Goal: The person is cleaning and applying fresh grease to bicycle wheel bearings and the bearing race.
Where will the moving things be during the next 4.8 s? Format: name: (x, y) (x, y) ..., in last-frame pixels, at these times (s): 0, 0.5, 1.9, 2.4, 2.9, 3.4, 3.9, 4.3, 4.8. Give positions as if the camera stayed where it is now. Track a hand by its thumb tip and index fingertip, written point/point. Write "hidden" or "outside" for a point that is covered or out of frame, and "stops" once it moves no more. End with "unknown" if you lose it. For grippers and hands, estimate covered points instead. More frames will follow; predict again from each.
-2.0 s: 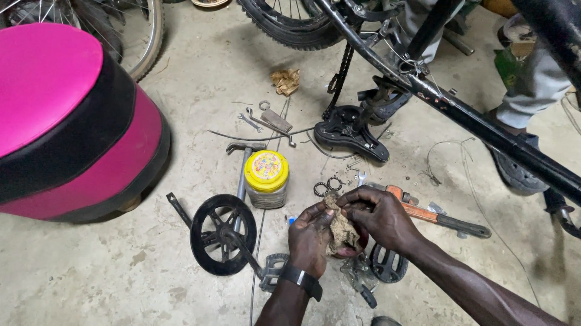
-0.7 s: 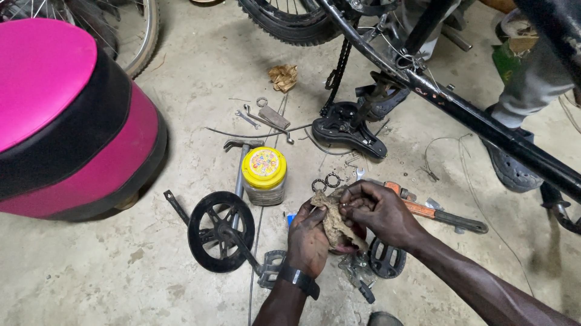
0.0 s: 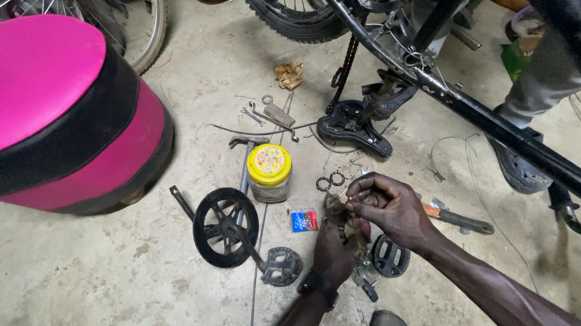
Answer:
small caged ball bearing: (350, 202) (359, 190) hidden (356, 177) (361, 178) (360, 180) hidden hidden hidden
left hand: (356, 235)/(350, 218) (342, 196)/(345, 189) (350, 186)/(353, 168) (353, 189)/(354, 173) (354, 191)/(354, 174) (356, 192)/(354, 175) (342, 184)/(342, 170) (354, 209)/(353, 197) (332, 218)/(335, 204)
right hand: (350, 212)/(351, 196) (359, 203)/(361, 193) (363, 193)/(360, 173) (382, 164)/(383, 160) (371, 182)/(366, 167) (375, 172)/(368, 163) (373, 169)/(367, 162) (362, 182)/(349, 203) (381, 183)/(372, 181)

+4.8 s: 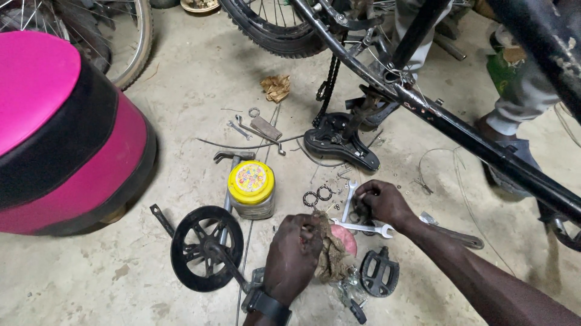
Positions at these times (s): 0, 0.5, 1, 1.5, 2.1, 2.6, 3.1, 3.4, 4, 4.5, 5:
dirty brown rag: (333, 256) (333, 256) (333, 256) (322, 248) (331, 256) (335, 252) (333, 278) (332, 272) (327, 249) (346, 262) (336, 268)
left hand: (314, 241)/(317, 225) (305, 239)/(305, 230) (308, 240)/(309, 230) (310, 241)/(304, 227) (317, 229)/(320, 225) (321, 252)/(322, 241) (320, 259)/(316, 255) (310, 262)/(316, 245) (308, 233)/(307, 221) (325, 248)/(313, 224) (313, 256)/(318, 245)
right hand: (366, 199)/(358, 197) (342, 204)/(336, 199) (352, 196)/(347, 187) (331, 236)/(327, 234) (335, 245)/(323, 223) (335, 258)/(324, 242) (330, 268)/(343, 264) (337, 276)/(328, 248) (334, 261)/(322, 241) (346, 234)/(345, 233) (329, 249)/(332, 253)

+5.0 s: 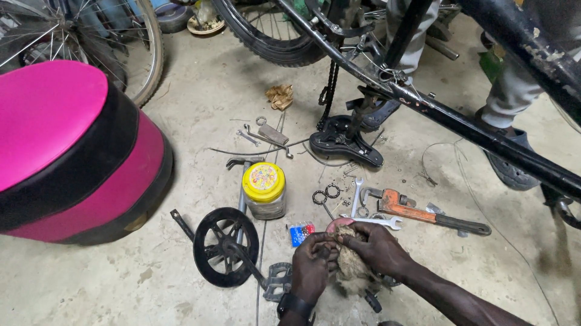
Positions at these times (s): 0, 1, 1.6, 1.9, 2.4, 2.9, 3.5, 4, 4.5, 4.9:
dirty brown rag: (350, 260) (346, 241) (345, 241) (348, 242) (354, 247) (351, 245) (349, 244) (353, 236) (338, 247) (365, 215)
left hand: (327, 248)/(331, 237) (322, 242)/(320, 228) (337, 249)/(339, 227) (346, 263)/(344, 229) (347, 263)/(345, 237) (349, 261)/(349, 232) (350, 260)/(348, 237) (329, 231)/(325, 221) (325, 235)/(323, 224) (299, 208)/(342, 202)
right hand: (342, 239)/(345, 244) (352, 236)/(348, 233) (352, 237)/(349, 232) (355, 239)/(351, 237) (354, 237)/(351, 235) (355, 239)/(349, 233) (354, 239)/(349, 232) (355, 224)/(353, 209) (347, 225)/(340, 216) (373, 200)/(373, 186)

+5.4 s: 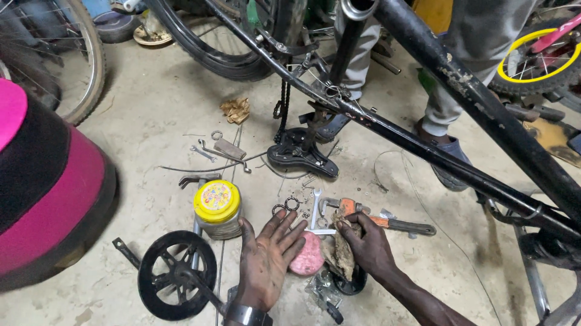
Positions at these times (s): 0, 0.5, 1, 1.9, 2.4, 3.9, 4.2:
dirty brown rag: (341, 247) (295, 289) (295, 289) (295, 289) hidden hidden hidden
silver open-ended spanner: (321, 232) (321, 232) (324, 223) (332, 224) (314, 243) (309, 229) (309, 229)
left hand: (238, 220)/(284, 211) (266, 239)/(279, 230) (279, 234)/(287, 232) (288, 233)/(296, 230) (302, 240)/(309, 239) (300, 265)/(301, 244) (296, 265)/(299, 246)
right hand: (340, 227)/(344, 225) (323, 239)/(325, 238) (334, 236)/(325, 226) (344, 234)/(339, 232) (307, 246)/(306, 235) (340, 232)/(334, 222) (334, 233)/(334, 229)

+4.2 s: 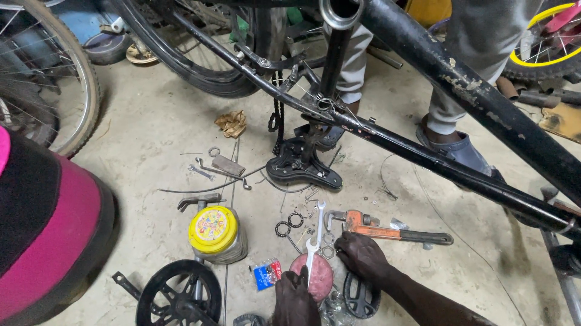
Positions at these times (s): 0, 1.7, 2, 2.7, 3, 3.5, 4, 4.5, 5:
dirty brown rag: hidden hidden hidden (281, 254) (281, 268) (287, 272) (287, 272) (289, 264) (293, 266)
silver open-ended spanner: (310, 261) (310, 287) stops
small caged ball bearing: hidden (340, 243) (331, 239) (297, 239) hidden hidden hidden (292, 259) (301, 255)
left hand: (303, 291)/(304, 270) (310, 317)/(304, 306) unknown
right hand: (340, 254)/(340, 249) (342, 241)/(340, 244) (334, 238)/(335, 235) (314, 238)/(300, 237) (299, 269)/(284, 263) (292, 266)/(291, 266) (294, 269)/(289, 255) (294, 272)/(297, 260) (305, 267)/(301, 251)

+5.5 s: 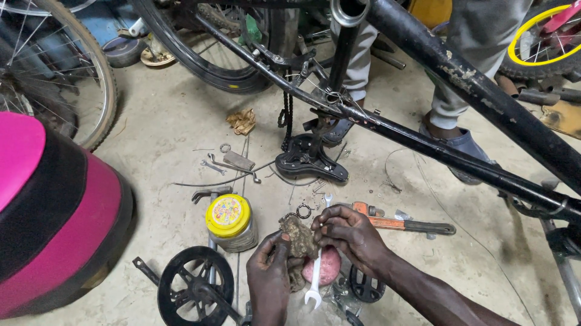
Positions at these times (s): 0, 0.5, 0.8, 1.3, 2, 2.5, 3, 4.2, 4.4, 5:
dirty brown rag: (298, 245) (280, 265) (292, 272) (292, 277) (298, 274) (296, 274) (295, 272) (291, 270) (297, 285) (297, 285)
large caged ball bearing ring: (303, 211) (303, 211) (303, 211) (303, 211) (303, 211) (303, 211) (303, 211) (308, 193) (292, 202) (280, 241)
small caged ball bearing: (320, 226) (335, 217) (335, 221) (333, 219) hidden hidden hidden hidden hidden hidden
left hand: (286, 242)/(289, 235) (267, 254)/(274, 251) (289, 275)/(286, 264) (284, 284)/(272, 269) (286, 277)/(281, 260) (284, 278)/(279, 261) (288, 272)/(281, 262) (281, 264)/(281, 254) (284, 247)/(289, 240) (270, 244)/(285, 235)
right hand: (329, 232)/(324, 218) (357, 213)/(347, 210) (356, 209)/(343, 213) (351, 208)/(339, 212) (329, 220)/(322, 216) (326, 225)/(316, 218) (324, 230)/(316, 224) (314, 207)/(305, 182) (296, 215)/(289, 187) (291, 256)/(273, 215)

